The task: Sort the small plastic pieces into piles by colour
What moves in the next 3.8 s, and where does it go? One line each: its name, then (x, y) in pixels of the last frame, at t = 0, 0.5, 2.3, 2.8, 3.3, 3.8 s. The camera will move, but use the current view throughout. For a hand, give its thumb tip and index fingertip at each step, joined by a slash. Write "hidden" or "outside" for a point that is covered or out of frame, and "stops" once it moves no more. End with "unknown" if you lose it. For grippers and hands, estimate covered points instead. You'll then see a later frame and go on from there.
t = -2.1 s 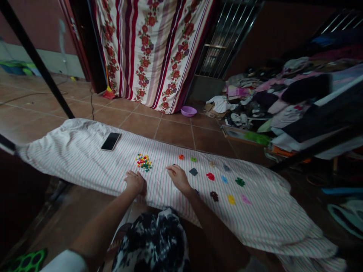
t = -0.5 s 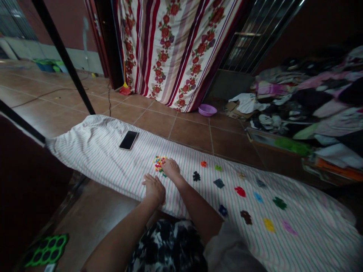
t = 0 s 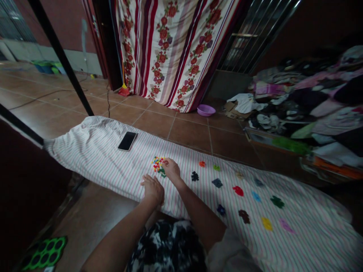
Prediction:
small red plastic piece: (164, 162) (168, 166) (243, 192) (242, 192) hidden hidden
left hand: (162, 203)/(154, 177) (159, 192)/(154, 177) unknown
right hand: (164, 164)/(162, 163) (168, 168)/(166, 165) (246, 193)/(241, 190) (246, 194)/(239, 191) (247, 195)/(240, 192) (232, 184)/(227, 180)

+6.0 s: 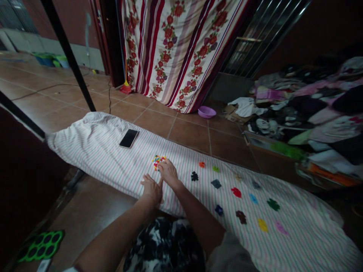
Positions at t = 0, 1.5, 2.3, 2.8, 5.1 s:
small red plastic piece: hidden hidden (171, 171) (195, 178) hidden
left hand: (163, 204)/(162, 177) (163, 203)/(161, 178) (162, 203)/(161, 178) (161, 200)/(161, 178) (156, 190)/(161, 179)
right hand: (160, 166)/(157, 167) (157, 162)/(156, 162) (173, 175)/(170, 172) (196, 182)/(192, 179) unknown

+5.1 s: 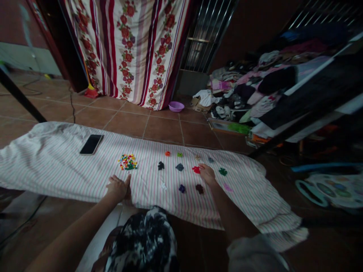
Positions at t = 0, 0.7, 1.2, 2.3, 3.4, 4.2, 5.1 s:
small red plastic piece: hidden hidden hidden hidden (131, 160) (143, 166) (184, 168)
left hand: (123, 187)/(129, 176) (126, 189)/(128, 176) (130, 194)/(129, 175) (132, 197)/(130, 175) (130, 195)/(129, 175) (129, 193)/(128, 175) (125, 191)/(128, 176)

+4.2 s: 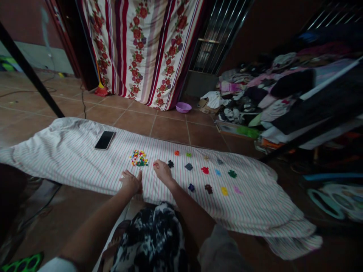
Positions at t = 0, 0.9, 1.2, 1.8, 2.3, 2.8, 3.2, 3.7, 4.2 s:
small red plastic piece: (154, 164) (194, 168) (208, 168) (206, 166) hidden hidden hidden hidden hidden
left hand: (140, 188)/(140, 172) (137, 186)/(140, 172) (137, 184)/(140, 172) (136, 183)/(140, 172) (135, 182)/(140, 172) (136, 183)/(140, 172) (140, 190)/(140, 172) (141, 190)/(141, 171) (143, 192)/(141, 170)
right hand: (155, 166)/(153, 165) (195, 170)/(192, 168) (210, 170)/(207, 168) (208, 166)/(205, 166) (209, 170)/(204, 168) (207, 163)/(202, 160) (173, 157)/(168, 155) (140, 160)/(138, 161) (137, 158)/(136, 160)

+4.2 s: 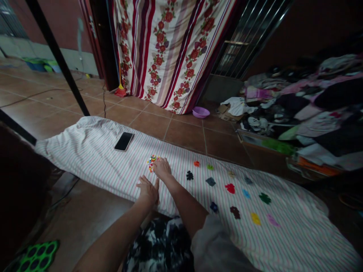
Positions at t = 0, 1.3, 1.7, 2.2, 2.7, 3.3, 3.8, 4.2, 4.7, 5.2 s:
small red plastic piece: hidden (163, 169) (176, 175) (209, 184) (236, 195) (234, 192) (235, 192) hidden hidden hidden
left hand: (158, 203)/(158, 179) (157, 201)/(157, 179) (156, 197)/(156, 180) (154, 196)/(156, 180) (152, 193)/(156, 180) (152, 192)/(156, 180) (153, 194)/(156, 180) (154, 193)/(156, 180) (155, 193)/(156, 180) (156, 197)/(156, 179)
right hand: (154, 164)/(153, 166) (164, 170)/(164, 168) (176, 177)/(175, 175) (209, 185)/(207, 182) (238, 197)/(236, 195) (236, 196)/(233, 192) (239, 195)/(233, 191) (242, 195)/(235, 191) (206, 173)/(201, 170) (165, 170)/(160, 169)

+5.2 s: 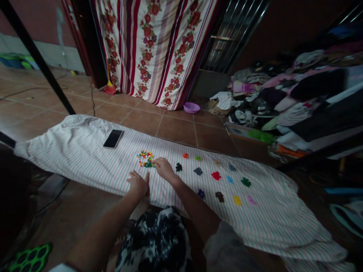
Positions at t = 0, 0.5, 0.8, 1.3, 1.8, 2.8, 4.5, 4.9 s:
small red plastic piece: hidden hidden hidden (151, 159) (152, 158) (179, 167) (220, 179) hidden
right hand: (155, 164)/(151, 163) (154, 161)/(150, 161) (153, 160)/(150, 161) (153, 160)/(151, 160) (152, 160)/(151, 159) (179, 168)/(179, 169) (222, 182)/(220, 180) (223, 181)/(220, 180)

